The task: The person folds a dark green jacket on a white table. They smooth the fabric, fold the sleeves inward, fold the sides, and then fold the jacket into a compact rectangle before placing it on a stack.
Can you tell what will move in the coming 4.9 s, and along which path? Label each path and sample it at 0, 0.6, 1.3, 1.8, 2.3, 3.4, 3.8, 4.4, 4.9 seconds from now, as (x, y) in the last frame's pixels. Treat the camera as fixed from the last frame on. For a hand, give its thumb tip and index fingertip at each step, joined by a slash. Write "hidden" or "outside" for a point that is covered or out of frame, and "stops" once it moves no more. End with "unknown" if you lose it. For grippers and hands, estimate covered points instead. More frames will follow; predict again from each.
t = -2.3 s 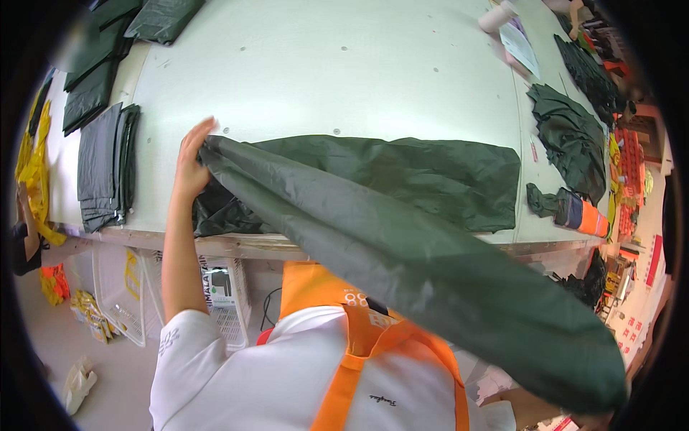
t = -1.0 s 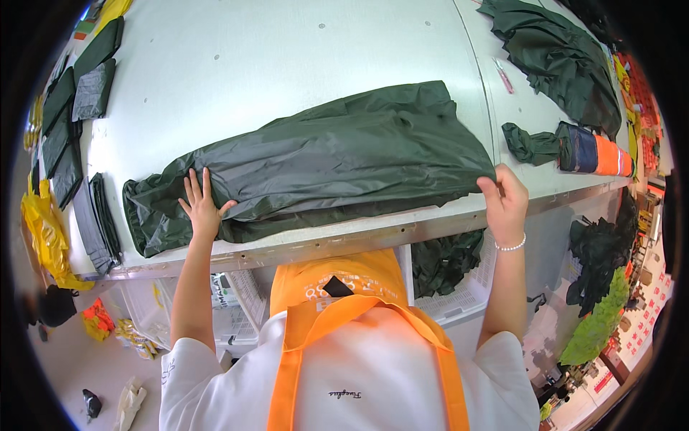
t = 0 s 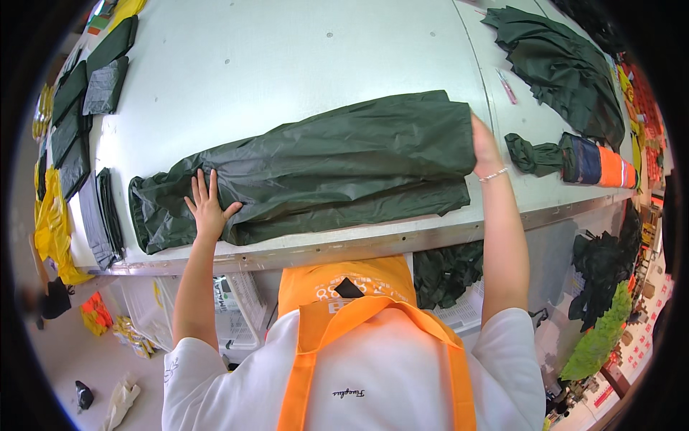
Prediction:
dark green rain pants: (312, 172) (308, 173) (275, 181) (283, 171) (250, 173) (225, 184) (187, 189) (193, 199) (199, 215)
left hand: (241, 204)/(212, 170) (240, 206)/(212, 172) (188, 159)/(164, 147) (369, 198)/(376, 152) (314, 136)/(327, 139) (236, 156)/(248, 155) (233, 199)/(212, 138) (242, 219)/(231, 154) (249, 222)/(239, 162)
right hand: (468, 105)/(444, 108) (491, 101)/(488, 96) (407, 162)/(413, 134) (447, 163)/(468, 158) (329, 168)/(345, 132) (273, 150)/(269, 120) (263, 153)/(256, 123) (142, 83)/(147, 89) (121, 81)/(127, 79)

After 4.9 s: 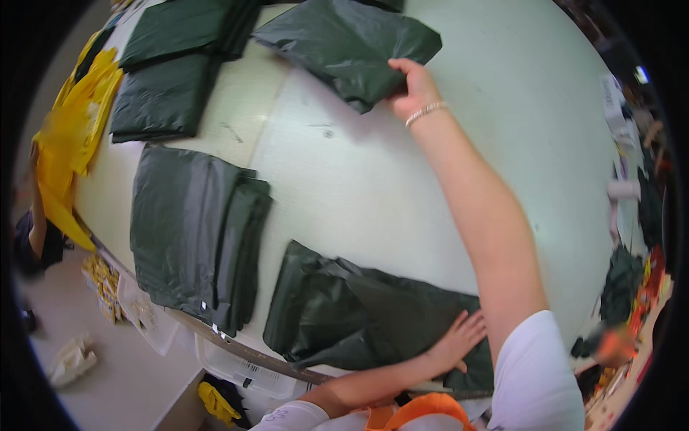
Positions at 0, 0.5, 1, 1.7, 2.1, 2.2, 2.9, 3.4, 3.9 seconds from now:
dark green rain pants: (371, 318) (378, 313) (421, 341) (404, 329) (500, 359) (490, 346) (504, 349) (493, 356) (484, 352)
folded dark green jacket: (347, 48) (489, 347) (506, 364) (493, 354) hidden hidden hidden hidden hidden
left hand: (464, 368)/(487, 322) (458, 352)/(473, 321) (381, 286)/(374, 257) (293, 320)/(295, 310) (499, 401)/(507, 398) (491, 386)/(505, 378) (458, 389)/(475, 372) (459, 387)/(434, 360) (465, 386)/(438, 367)
right hand: (390, 62)/(386, 63) (519, 359)/(516, 344) (510, 353)/(531, 337) (475, 353)/(489, 331) (493, 354)/(509, 333) (505, 344)/(518, 324) (514, 363)/(520, 346) (524, 362)/(517, 359) (502, 355)/(522, 334)

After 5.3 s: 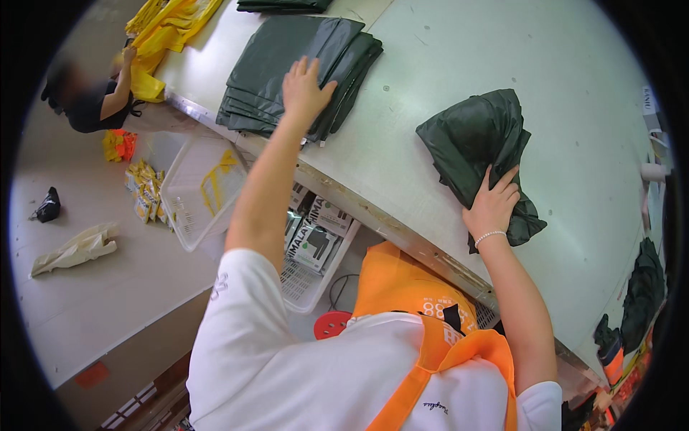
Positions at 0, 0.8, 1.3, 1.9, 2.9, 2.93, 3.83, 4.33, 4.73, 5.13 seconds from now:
dark green rain pants: (481, 162) (576, 300) (494, 281) (520, 263) (518, 290) (518, 288) (517, 195) (513, 196) (547, 209) (529, 202)
dark green zip pouch: (293, 62) (517, 204) (538, 212) (557, 208) (576, 239) (575, 241) (519, 209) (522, 210) (537, 221) (529, 204)
left hand: (342, 87)/(325, 64) (499, 250)/(509, 230) (526, 226)/(525, 221) (496, 203)/(488, 205) (522, 284)/(548, 265) (513, 272)/(546, 243) (492, 231)/(495, 210) (525, 256)/(581, 226) (556, 212)/(588, 210) (505, 236)/(556, 219)
right hand: (472, 205)/(494, 166) (560, 320)/(572, 311) (492, 333)/(502, 306) (518, 280)/(531, 265) (541, 254)/(549, 243) (551, 253)/(556, 242) (481, 285)/(493, 257) (510, 239)/(499, 231) (510, 245)/(501, 235) (513, 243)/(502, 236)

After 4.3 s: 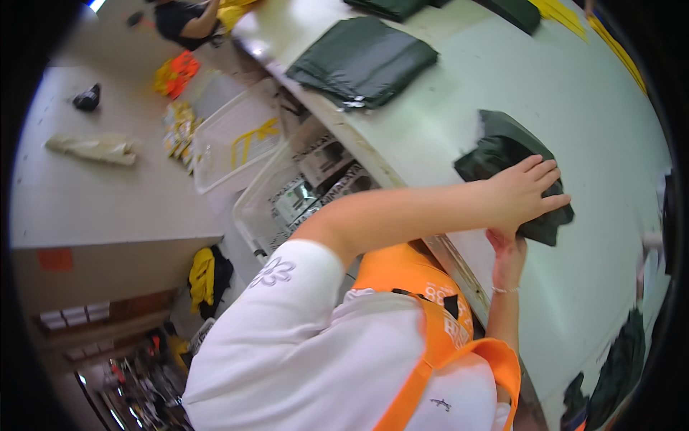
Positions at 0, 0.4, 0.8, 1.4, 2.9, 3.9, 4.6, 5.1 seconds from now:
dark green rain pants: (511, 167) (541, 189) (527, 191) (561, 218) (531, 279) hidden hidden hidden
dark green zip pouch: (517, 172) (529, 177) (521, 179) (533, 190) (528, 238) (528, 256) (498, 256) (495, 256)
left hand: (518, 231)/(569, 200) (548, 194)/(577, 193) (502, 222)/(549, 210) (529, 218)/(564, 210) (511, 286)/(528, 278) (518, 306)/(538, 299) (526, 285)/(541, 274) (527, 268)/(540, 259)
right hand: (506, 225)/(497, 220) (505, 237)/(498, 229) (509, 232)/(499, 226) (515, 238)/(517, 235) (502, 300)/(501, 297) (509, 307)/(506, 307) (531, 300)/(542, 296) (530, 278)/(528, 281)

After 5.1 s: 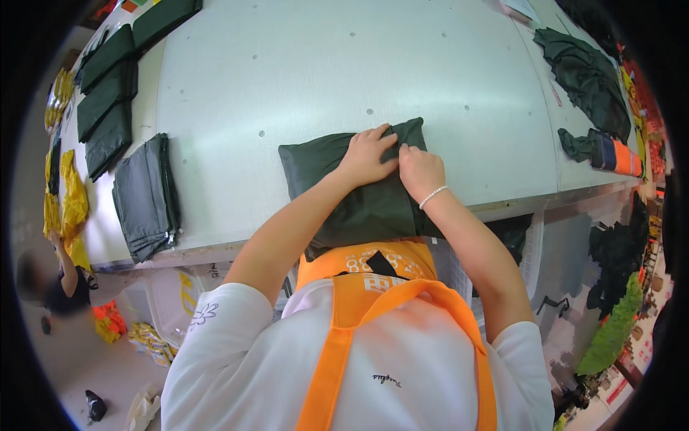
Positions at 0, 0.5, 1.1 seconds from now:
left hand: (392, 158)/(394, 136) (388, 149)/(380, 129) (383, 137)/(378, 129)
right hand: (405, 160)/(408, 162) (396, 158)/(397, 159) (390, 128)/(392, 130)

